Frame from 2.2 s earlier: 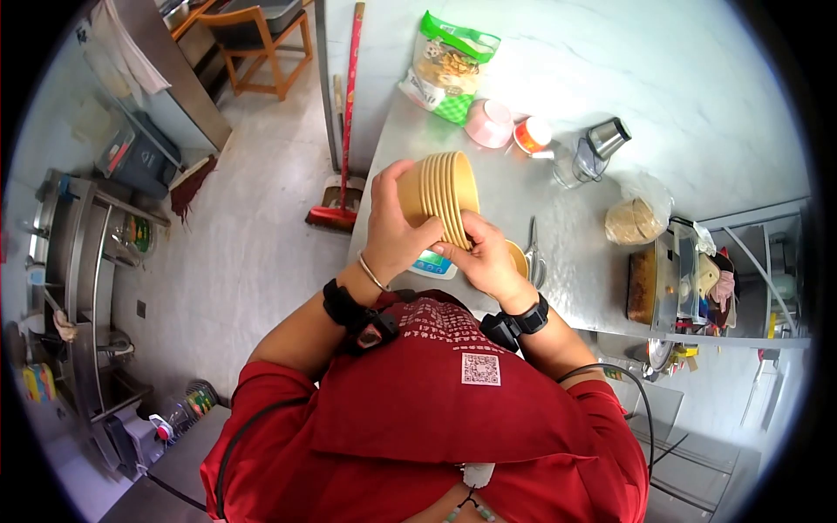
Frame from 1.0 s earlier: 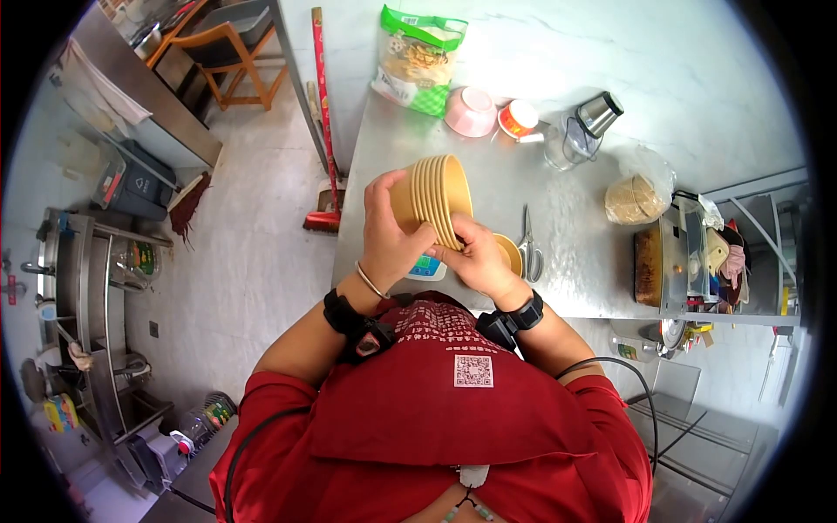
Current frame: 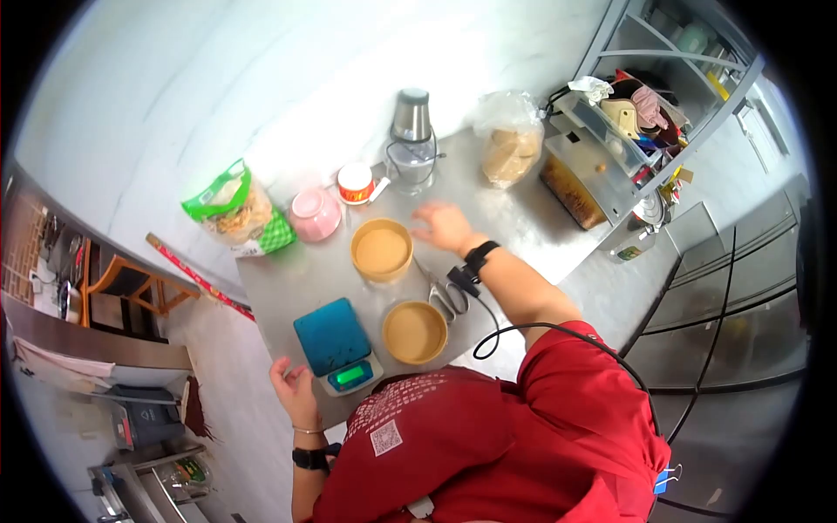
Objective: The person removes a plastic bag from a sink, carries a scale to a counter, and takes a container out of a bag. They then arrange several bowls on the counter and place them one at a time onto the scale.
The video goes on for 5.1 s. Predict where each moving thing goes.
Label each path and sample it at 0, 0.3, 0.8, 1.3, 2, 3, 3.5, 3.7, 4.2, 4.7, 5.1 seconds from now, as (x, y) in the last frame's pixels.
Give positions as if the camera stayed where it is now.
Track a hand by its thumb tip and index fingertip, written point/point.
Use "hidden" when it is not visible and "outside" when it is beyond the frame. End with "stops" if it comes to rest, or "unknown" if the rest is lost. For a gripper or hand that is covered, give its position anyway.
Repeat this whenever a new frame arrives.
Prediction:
clear plastic bag of paper bowls: (509, 141) (506, 137) (513, 148) (494, 149) (527, 132) (555, 122) (549, 130) (549, 125) (541, 126) (549, 122) (562, 135)
short stack of kraft paper bowls: hidden hidden hidden hidden hidden hidden hidden hidden (525, 147) (553, 131) (554, 192)
left hand: (304, 374)/(285, 359) (312, 365)/(298, 356) (319, 349)/(313, 345) (321, 362)/(318, 358) (505, 207)/(494, 186) (525, 137)/(521, 135) (537, 132)/(526, 126) (531, 150)/(518, 140) (523, 132)/(520, 130) (508, 127)/(501, 123) (475, 170)/(465, 168)
right hand: (419, 229)/(419, 217) (516, 115)/(524, 104) (523, 179)/(521, 172) (514, 177)/(519, 157) (575, 142)/(575, 141) (583, 106)/(582, 100) (550, 147)/(546, 136) (549, 139)/(540, 121) (542, 152)/(534, 143) (569, 130)/(563, 128) (582, 195)/(577, 192)

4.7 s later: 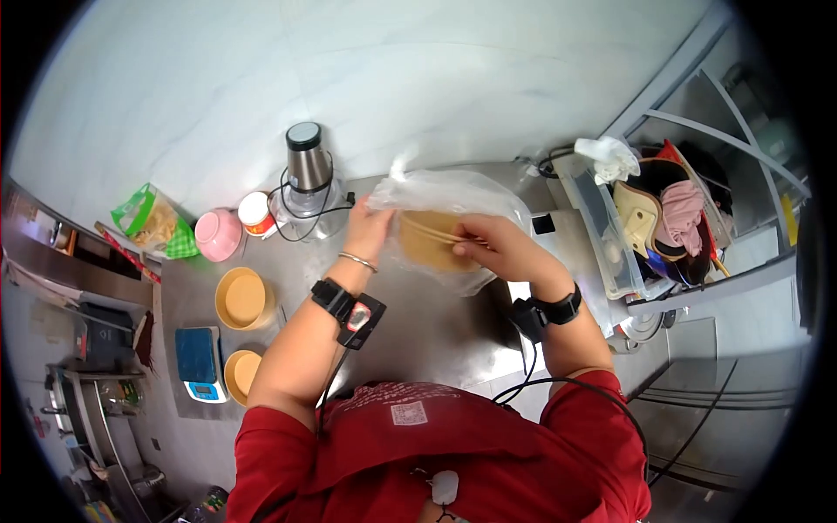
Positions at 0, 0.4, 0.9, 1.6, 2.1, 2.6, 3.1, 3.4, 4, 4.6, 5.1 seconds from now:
clear plastic bag of paper bowls: (452, 217) (447, 253) (435, 239) (443, 197) stops
short stack of kraft paper bowls: (437, 241) (373, 344) (374, 332) (370, 333) (348, 343) (321, 334) (317, 336) (208, 311) (177, 299) stops
left hand: (394, 207)/(392, 197) (313, 264)/(315, 252) (271, 371)/(274, 367) (271, 403)/(270, 400) (254, 396)/(242, 395) (202, 414)/(202, 408) (176, 426)/(178, 423) (176, 426)/(177, 423) (188, 448)/(188, 446) (171, 413)/(171, 411) (172, 416)/(173, 414)
right hand: (460, 250)/(459, 240) (416, 366)/(413, 356) (413, 297)/(396, 276) (391, 307)/(386, 292) (375, 320)/(375, 309) (357, 321)/(364, 315) (353, 345)/(358, 338) (234, 316)/(238, 304) (191, 301)/(195, 291) (262, 283)/(266, 276) (263, 283)/(269, 279)

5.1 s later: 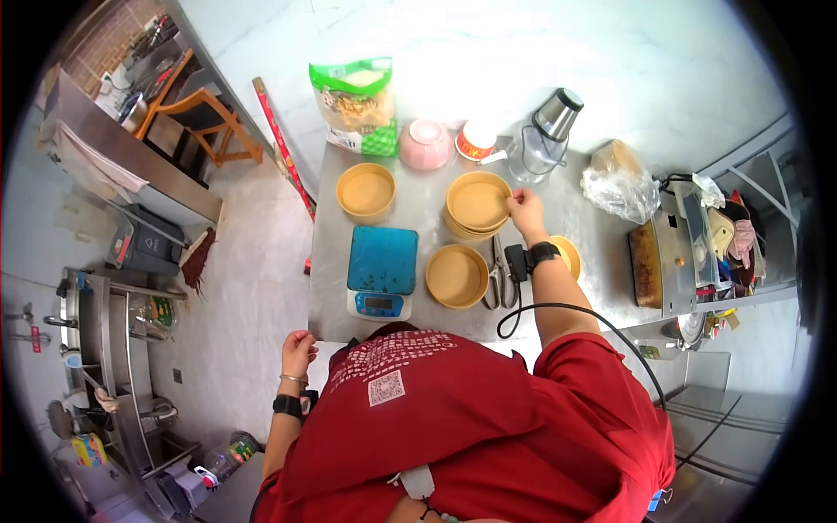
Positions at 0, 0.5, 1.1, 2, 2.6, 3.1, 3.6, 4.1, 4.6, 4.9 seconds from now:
kraft paper bowl: (456, 276) (456, 276) (456, 276) (456, 276) (456, 276) (466, 278) (539, 254) stops
kraft paper bowl: (479, 200) (549, 202) (572, 201) stops
kraft paper bowl: hidden hidden (476, 212) (524, 194) (533, 202) stops
kraft paper bowl: hidden hidden hidden hidden hidden hidden hidden (474, 210) (475, 217) (492, 171)
kraft paper bowl: hidden hidden hidden hidden hidden hidden hidden hidden (476, 215) (494, 168)
right hand: (511, 199)/(513, 198) (567, 212)/(575, 210) (506, 209)/(510, 209) (540, 217)/(539, 217) (543, 221)/(546, 224) (491, 277)/(492, 272) (555, 271)/(563, 270) (494, 227)/(505, 224) (504, 212)/(508, 209) (514, 183)/(513, 191)

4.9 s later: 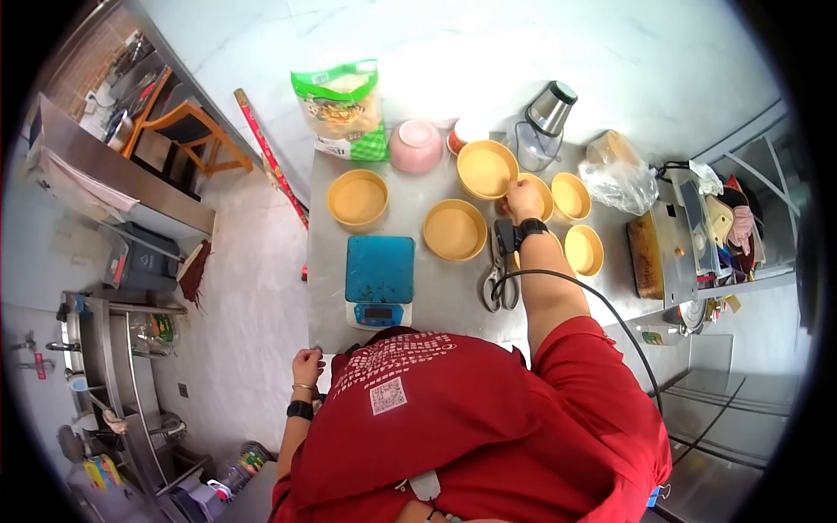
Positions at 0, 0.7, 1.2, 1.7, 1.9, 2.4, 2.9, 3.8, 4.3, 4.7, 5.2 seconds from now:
kraft paper bowl: (488, 167) (614, 245) (625, 250) (611, 223) stops
kraft paper bowl: hidden hidden hidden hidden hidden (455, 215) (475, 227) (457, 249) stops
kraft paper bowl: hidden hidden hidden hidden hidden (456, 212) (481, 225) (543, 264) (549, 308) stops
left hand: (318, 349)/(318, 354) (318, 345)/(315, 353) (321, 346)/(317, 353) (319, 348)/(315, 353) (319, 348)/(316, 353) (317, 350)/(317, 355) (314, 349)/(316, 356) (312, 342)/(312, 350) (301, 331)/(301, 340) (320, 294)/(320, 295) (436, 284)/(429, 256)
right hand: (510, 183)/(509, 191) (610, 270)/(603, 272) (622, 272)/(614, 271) (555, 222)/(553, 222) (487, 227)/(491, 220) (485, 214)/(489, 211) (501, 229)/(506, 227) (551, 290)/(545, 293) (530, 325)/(525, 334) (514, 269)/(522, 260) (549, 287)/(561, 280)

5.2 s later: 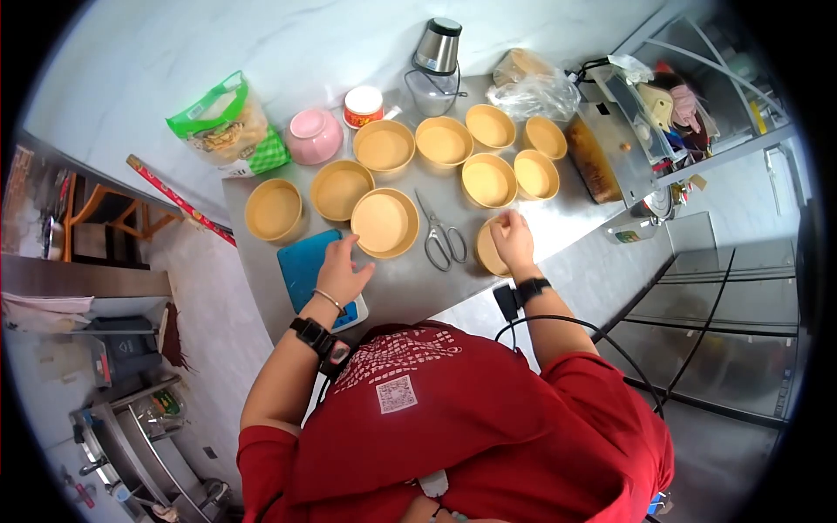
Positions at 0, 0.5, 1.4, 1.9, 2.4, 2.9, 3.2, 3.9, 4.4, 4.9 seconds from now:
kraft paper bowl: (385, 224) (396, 220) (434, 194) stops
kraft paper bowl: (494, 247) (494, 247) (494, 247) (475, 266) (380, 238) (388, 234) stops
metal scissors: (438, 234) (440, 240) (555, 247) (555, 240) stops
left hand: (371, 267)/(355, 241) (386, 251)/(372, 232) (435, 230)/(421, 211) (373, 254)/(371, 246) (249, 352)/(251, 346) (203, 422)/(205, 419) (186, 421)/(188, 419) (144, 386)/(146, 385) (163, 369)/(164, 368) (261, 445)/(262, 442)
right hand: (493, 227)/(504, 216) (451, 255)/(453, 246) (549, 269)/(558, 263) (496, 266)/(496, 256) (408, 251)/(411, 249) (287, 292)/(283, 284) (225, 357)/(222, 352) (186, 337)/(189, 330) (292, 476)/(298, 474) outside

